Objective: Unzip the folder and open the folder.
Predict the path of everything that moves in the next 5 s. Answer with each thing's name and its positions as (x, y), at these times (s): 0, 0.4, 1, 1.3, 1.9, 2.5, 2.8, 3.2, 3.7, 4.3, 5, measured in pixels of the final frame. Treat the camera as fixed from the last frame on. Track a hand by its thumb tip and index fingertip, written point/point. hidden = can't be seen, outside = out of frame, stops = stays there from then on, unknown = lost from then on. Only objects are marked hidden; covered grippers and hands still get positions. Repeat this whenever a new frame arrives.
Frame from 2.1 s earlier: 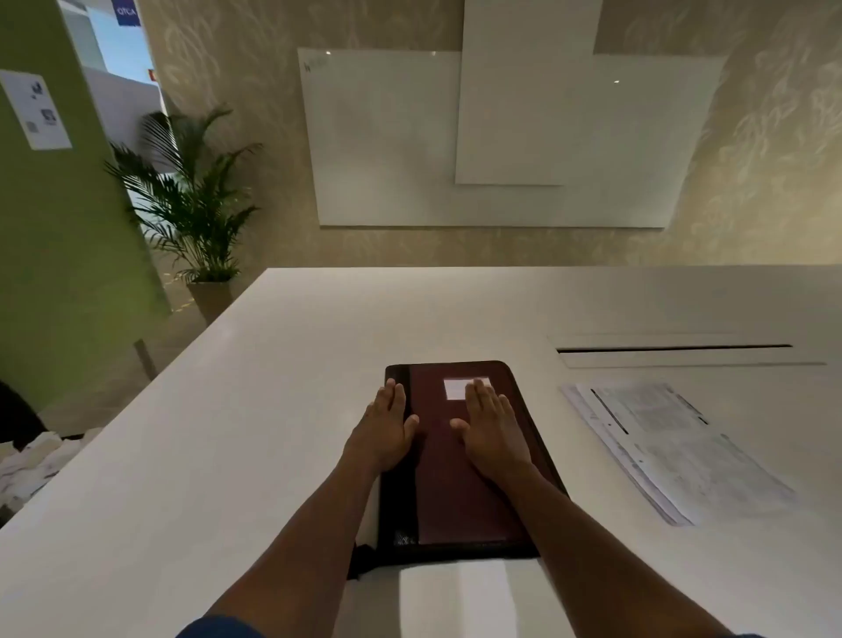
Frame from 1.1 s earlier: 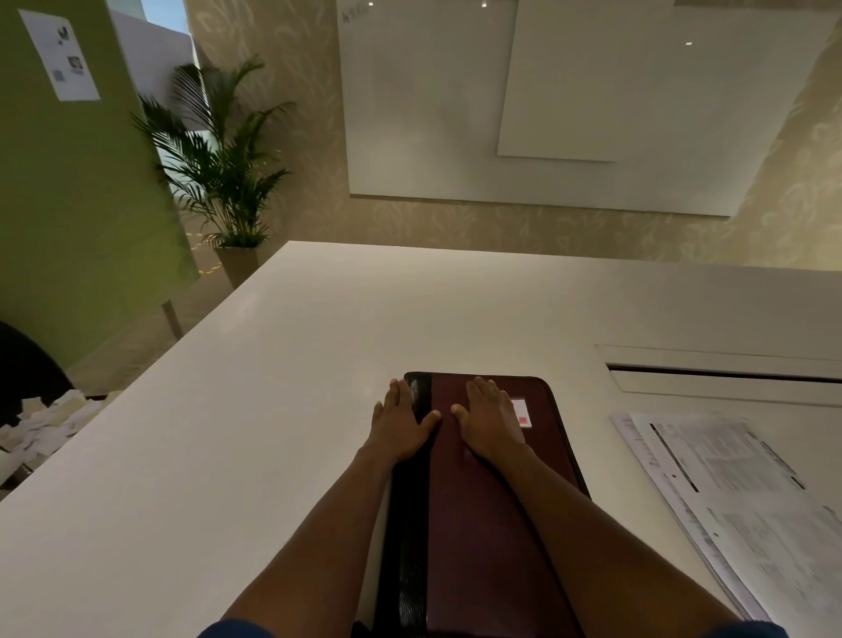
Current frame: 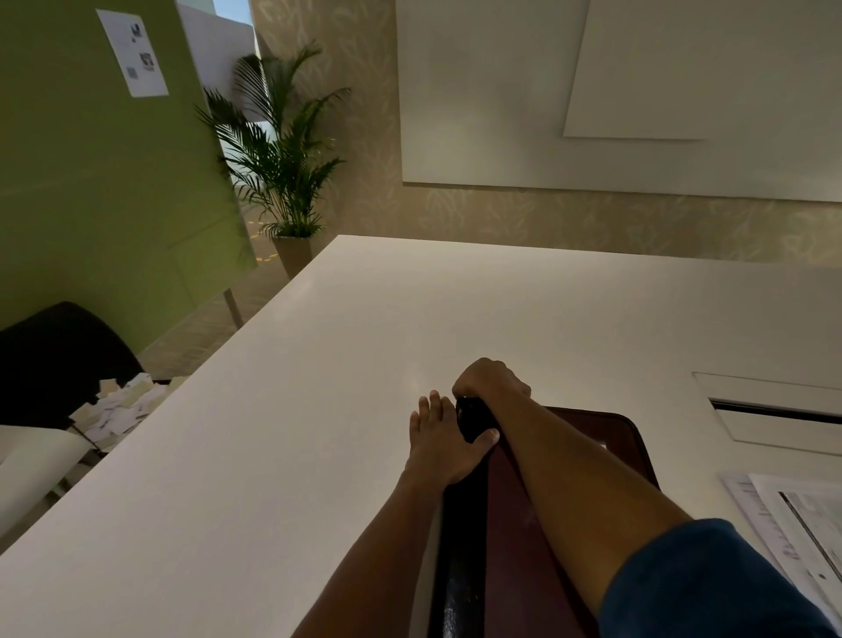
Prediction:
maroon and black zip folder: (539, 539) (540, 540) (559, 546) (564, 553) (565, 554) (565, 560) (564, 570) (574, 590) (586, 628) outside outside
left hand: (492, 428)/(441, 394) (493, 429)/(440, 395) (493, 429)/(441, 394) (492, 430)/(442, 395) (491, 429)/(441, 395) (490, 430)/(453, 412) (485, 444)/(449, 418) (485, 474)/(447, 441) (479, 539)/(435, 480) (474, 611)/(432, 530) (473, 631)/(435, 551)
right hand: (468, 401)/(473, 398) (479, 395)/(481, 394) (589, 409)/(592, 407) (634, 420)/(639, 424) (642, 431)/(616, 422) (650, 436)/(639, 440) (664, 454)/(655, 460) (676, 488)/(670, 497) (716, 586)/(710, 599) outside outside

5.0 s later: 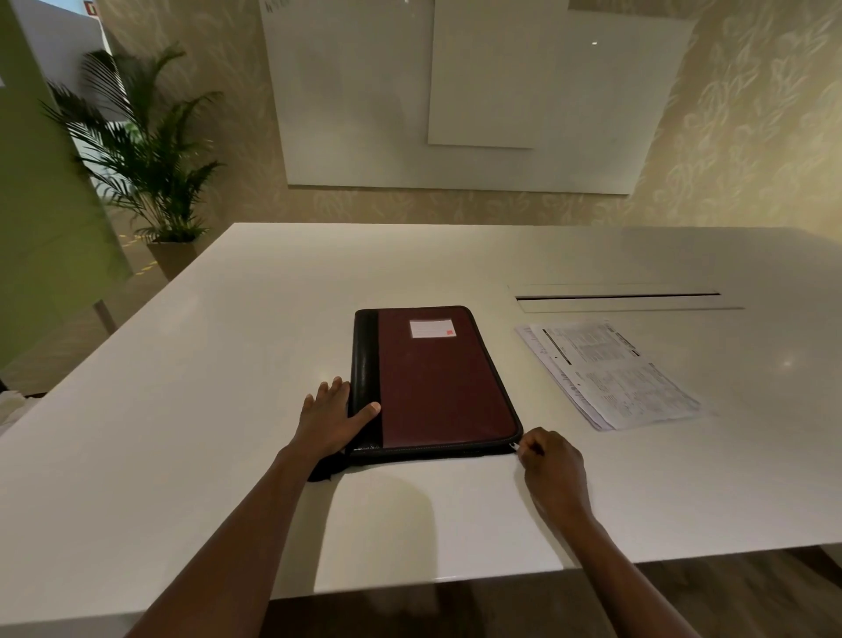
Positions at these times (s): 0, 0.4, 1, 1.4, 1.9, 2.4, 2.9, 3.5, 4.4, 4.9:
left hand: (375, 403)/(349, 383) (375, 405)/(348, 382) (375, 406)/(347, 382) (375, 405)/(347, 382) (375, 406)/(345, 379) (374, 406)/(344, 379) (399, 397)/(377, 357) (487, 369)/(457, 341) (495, 351)/(467, 329) (473, 287)/(469, 276)
right hand: (529, 450)/(522, 456) (503, 460)/(497, 470) (457, 461)/(452, 474) (416, 463)/(412, 477) (383, 462)/(380, 478) (338, 471)/(338, 487) (441, 400)/(433, 405) (508, 373)/(499, 366) (504, 359)/(489, 353) (485, 356)/(484, 347)

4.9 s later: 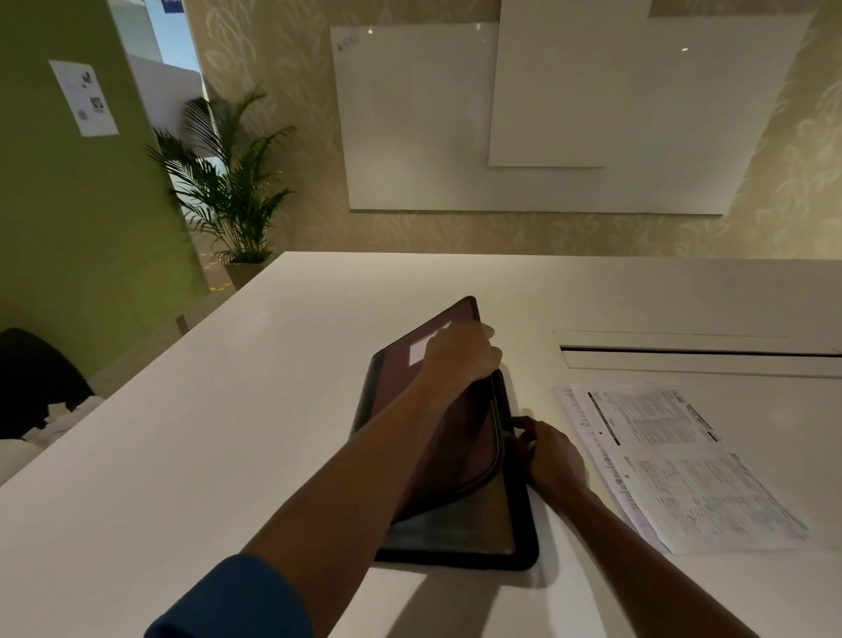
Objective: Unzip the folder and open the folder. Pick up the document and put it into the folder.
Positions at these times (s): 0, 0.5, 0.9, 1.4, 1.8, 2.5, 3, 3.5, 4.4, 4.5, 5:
maroon and black zip folder: (434, 445) (403, 451) (375, 449) (366, 458) (370, 455) (356, 454) (342, 451) stops
left hand: (490, 350)/(489, 334) (350, 292)/(354, 295) (241, 316)/(261, 296) (235, 399)/(221, 383) (243, 412)/(225, 399) (274, 387)/(256, 372) (412, 384)/(404, 358) (562, 412)/(548, 390) (613, 424)/(601, 426) (616, 426)/(611, 428) (647, 425)/(615, 415)
right hand: (505, 429)/(507, 415) (497, 436)/(507, 418) (490, 436)/(509, 421) (484, 439)/(508, 431) (484, 444)/(494, 432) (485, 438)/(503, 421) (546, 423)/(565, 409) (656, 441)/(668, 417) (688, 445)/(710, 431) stops

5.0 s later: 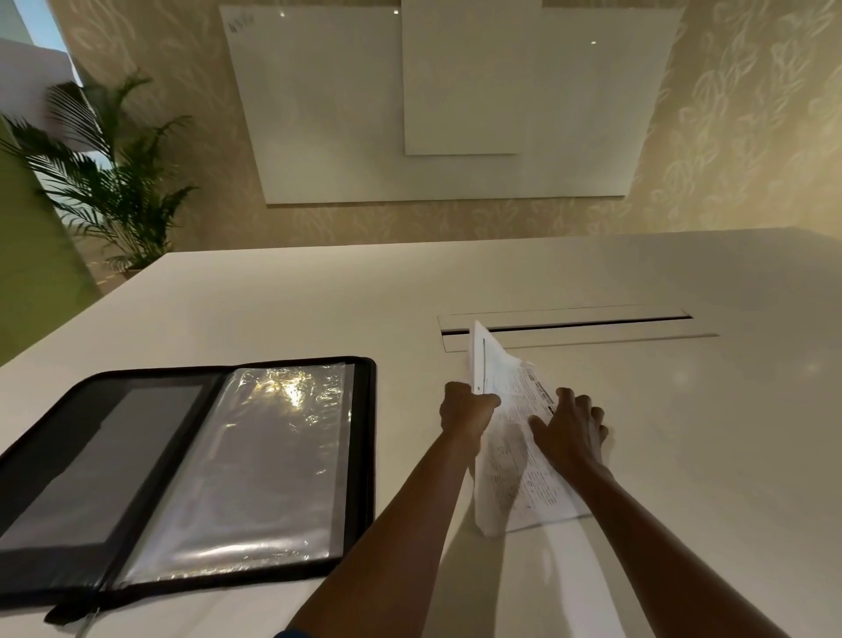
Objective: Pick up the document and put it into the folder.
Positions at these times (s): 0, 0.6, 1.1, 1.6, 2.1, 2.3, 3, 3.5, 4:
printed white paper document: (524, 441) (484, 390) (463, 360) (469, 361) (471, 356) (466, 353) (441, 331) (428, 327) (427, 346)
left hand: (495, 402)/(472, 395) (458, 371)/(452, 352) (419, 357)/(419, 341) (435, 377)/(435, 360) (436, 388)/(432, 372) (431, 389)/(428, 373) (411, 379)/(412, 372) (426, 380)/(422, 368) (371, 340)/(375, 343)
right hand: (533, 420)/(558, 399) (521, 387)/(521, 393) (499, 368)/(502, 351) (501, 383)/(502, 367) (490, 396)/(493, 380) (486, 397)/(488, 382) (489, 400)/(488, 390) (450, 396)/(457, 374) (452, 398)/(456, 366)

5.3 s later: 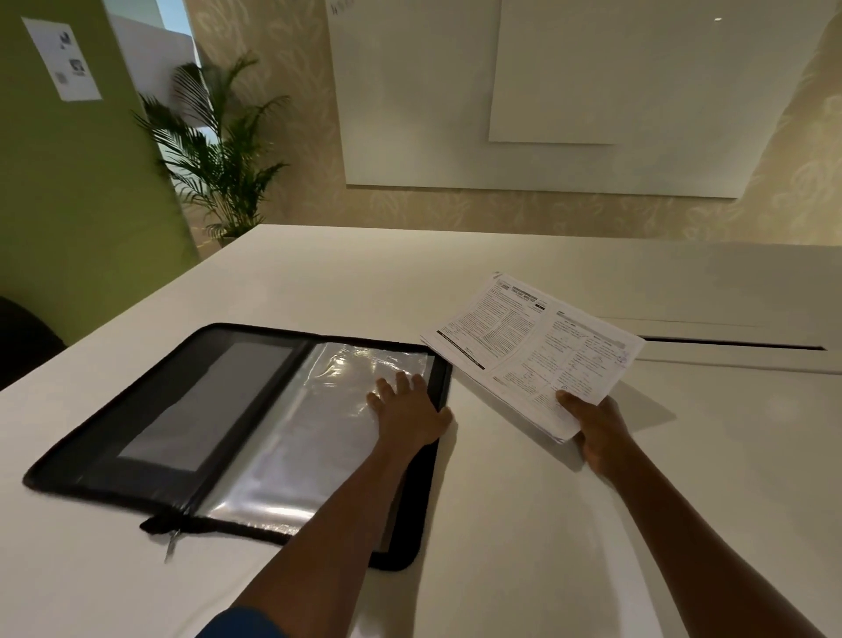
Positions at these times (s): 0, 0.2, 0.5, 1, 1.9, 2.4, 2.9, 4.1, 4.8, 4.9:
maroon and black zip folder: (266, 424) (275, 415) (282, 402) (289, 393) stops
printed white paper document: (533, 351) (521, 354) (512, 360) (512, 367) (503, 350) (484, 359) (469, 381) (459, 390) stops
left hand: (447, 411)/(415, 378) (442, 433)/(421, 409) (414, 472)/(412, 417) (372, 444)/(378, 415) (367, 375)/(370, 382) (367, 368)/(370, 379) (397, 376)/(373, 372) (381, 352)/(373, 359) stops
right hand: (555, 399)/(560, 369) (547, 399)/(548, 371) (541, 404)/(540, 374) (547, 409)/(544, 381) (536, 390)/(533, 362) (527, 390)/(519, 363) (519, 406)/(509, 382) (412, 339)/(412, 335) (389, 345)/(391, 346) (388, 347)/(390, 348)

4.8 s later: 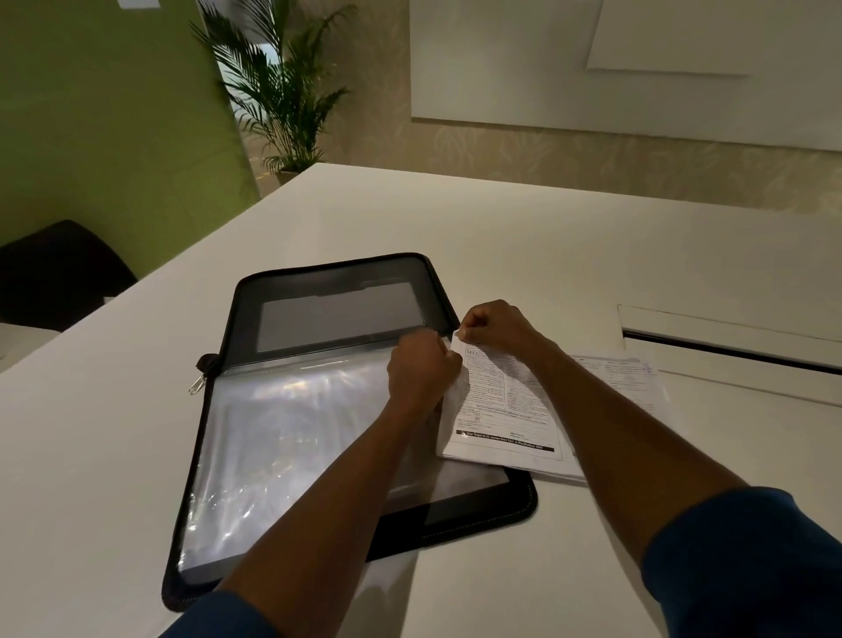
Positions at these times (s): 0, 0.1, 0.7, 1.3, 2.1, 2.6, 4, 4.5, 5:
printed white paper document: (546, 408) (546, 405) (547, 405) (556, 394) (561, 389) (563, 389) (525, 391) (507, 392) (471, 400)
left hand: (447, 350)/(444, 362) (446, 350)/(444, 362) (447, 345)/(441, 356) (444, 342)/(440, 355) (446, 325)/(441, 342) (450, 347)/(437, 350) (475, 412)/(451, 363) (477, 415)/(451, 366) (480, 418)/(451, 367)
right hand: (460, 338)/(463, 339) (458, 341)/(461, 341) (455, 340)/(459, 341) (454, 347)/(457, 345) (451, 343)/(449, 342) (445, 349)/(459, 339) (611, 361)/(632, 352) (602, 361)/(614, 352) (573, 372)/(572, 361)

